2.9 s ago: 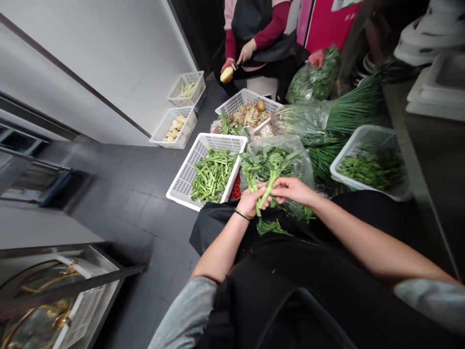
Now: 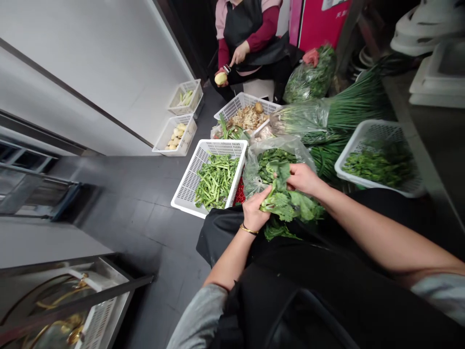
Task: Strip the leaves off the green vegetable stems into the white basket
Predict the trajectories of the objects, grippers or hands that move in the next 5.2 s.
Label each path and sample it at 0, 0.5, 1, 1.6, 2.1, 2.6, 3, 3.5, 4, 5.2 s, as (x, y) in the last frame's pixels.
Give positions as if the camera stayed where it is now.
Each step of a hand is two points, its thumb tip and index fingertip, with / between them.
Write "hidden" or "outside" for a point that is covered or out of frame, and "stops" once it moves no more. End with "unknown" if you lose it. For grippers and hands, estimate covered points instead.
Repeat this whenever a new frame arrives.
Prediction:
small bunch of leafy green stems: (280, 198) (270, 198) (217, 171) (261, 190) (255, 199) (265, 200) (250, 188) (266, 182) (258, 190) (251, 191)
left hand: (271, 204)/(271, 192) (278, 193)/(280, 189) (230, 170)/(230, 170) (265, 188)/(267, 190) (262, 194)/(262, 188) (268, 196)/(270, 196) (250, 181)/(249, 183) (274, 194)/(268, 188) (260, 184)/(261, 186) (252, 183)/(257, 187)
right hand: (277, 175)/(288, 183) (280, 184)/(291, 187) (308, 175)/(308, 170) (275, 192)/(284, 199) (300, 213)/(313, 212) (275, 181)/(267, 185) (275, 202)/(279, 203) (265, 183)/(267, 184) (270, 195)/(276, 201) (282, 196)/(285, 199)

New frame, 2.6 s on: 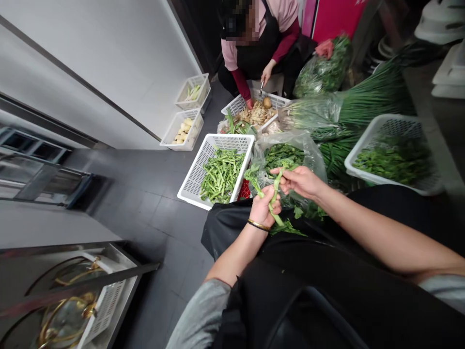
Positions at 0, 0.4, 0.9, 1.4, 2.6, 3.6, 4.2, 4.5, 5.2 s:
small bunch of leafy green stems: (270, 192) (255, 181) (272, 175) (264, 182) (257, 182) hidden hidden hidden hidden
left hand: (274, 187)/(276, 188) (256, 174)/(255, 176) (279, 187)/(274, 181) (266, 175)/(267, 178) (258, 174)/(263, 179) (270, 180)/(270, 177) (265, 177)/(265, 174) (264, 180)/(265, 175) (271, 169)/(281, 169)
right hand: (281, 172)/(273, 178) (281, 195)/(284, 197) (271, 175)/(273, 177) (276, 186)/(281, 193) (287, 188)/(291, 192) (282, 162)/(283, 153) (289, 160)/(291, 158) (299, 153)/(298, 151) (256, 142)/(260, 137)

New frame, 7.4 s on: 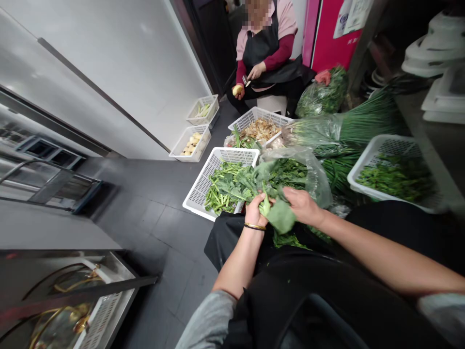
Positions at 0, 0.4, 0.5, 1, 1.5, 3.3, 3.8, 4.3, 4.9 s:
large bunch of leafy green stems: (256, 188) (255, 191) (260, 189) (253, 188) (256, 188) (265, 195) stops
left hand: (265, 195)/(266, 197) (260, 204)/(266, 204) (265, 203)/(272, 203) (268, 198)/(265, 195) (271, 199)/(268, 198) unknown
right hand: (279, 201)/(283, 203) (282, 192)/(281, 192) (266, 180)/(277, 186) (297, 218)/(305, 213) (273, 187)/(272, 188) (279, 194)/(279, 196) (278, 198)/(283, 202) unknown

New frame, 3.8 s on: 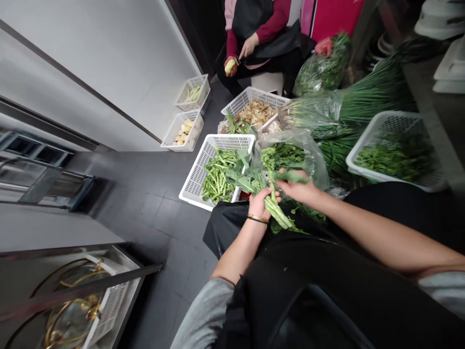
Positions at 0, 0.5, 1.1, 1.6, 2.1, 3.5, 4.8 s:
large bunch of leafy green stems: (262, 184) (258, 186) (259, 186) (257, 186) (266, 184) (272, 184) (273, 181)
left hand: (273, 188)/(271, 191) (269, 188)/(267, 191) (273, 189)/(270, 192) (269, 189)/(269, 191) (277, 191)/(277, 193) (280, 200)/(286, 206) (282, 192)/(286, 191)

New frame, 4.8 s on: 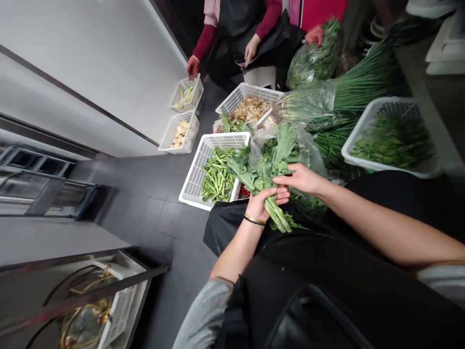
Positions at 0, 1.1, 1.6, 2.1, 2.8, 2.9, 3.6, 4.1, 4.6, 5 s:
large bunch of leafy green stems: (266, 178) (251, 184) (251, 185) (270, 183) (189, 156) (224, 163) (258, 172) (256, 169) (261, 176) (252, 181)
left hand: (275, 189)/(280, 188) (266, 186)/(266, 186) (271, 187)/(268, 186) unknown
right hand: (274, 180)/(282, 182) (277, 179)/(275, 181) (274, 194)/(279, 195) (271, 177)/(278, 180) (290, 197)/(294, 195) (269, 182)/(270, 179) (270, 165)/(277, 170) (261, 171)/(265, 175) (266, 175)/(273, 180) (260, 174)/(265, 183)

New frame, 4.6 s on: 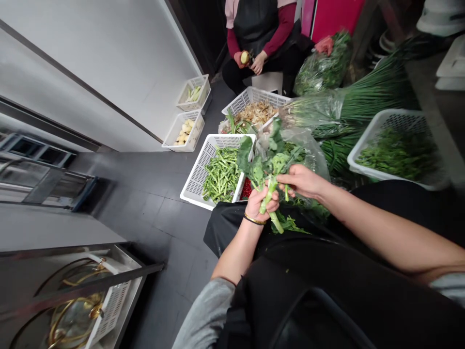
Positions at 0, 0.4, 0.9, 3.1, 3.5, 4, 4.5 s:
large bunch of leafy green stems: (269, 176) (260, 181) (243, 179) (214, 148) (279, 167) (278, 170) (274, 173)
left hand: (268, 185)/(272, 187) (263, 184)/(264, 181) (249, 178)/(253, 178) (244, 170)/(243, 168) (277, 182)/(272, 183) (276, 186)/(271, 178) (274, 184)/(271, 177)

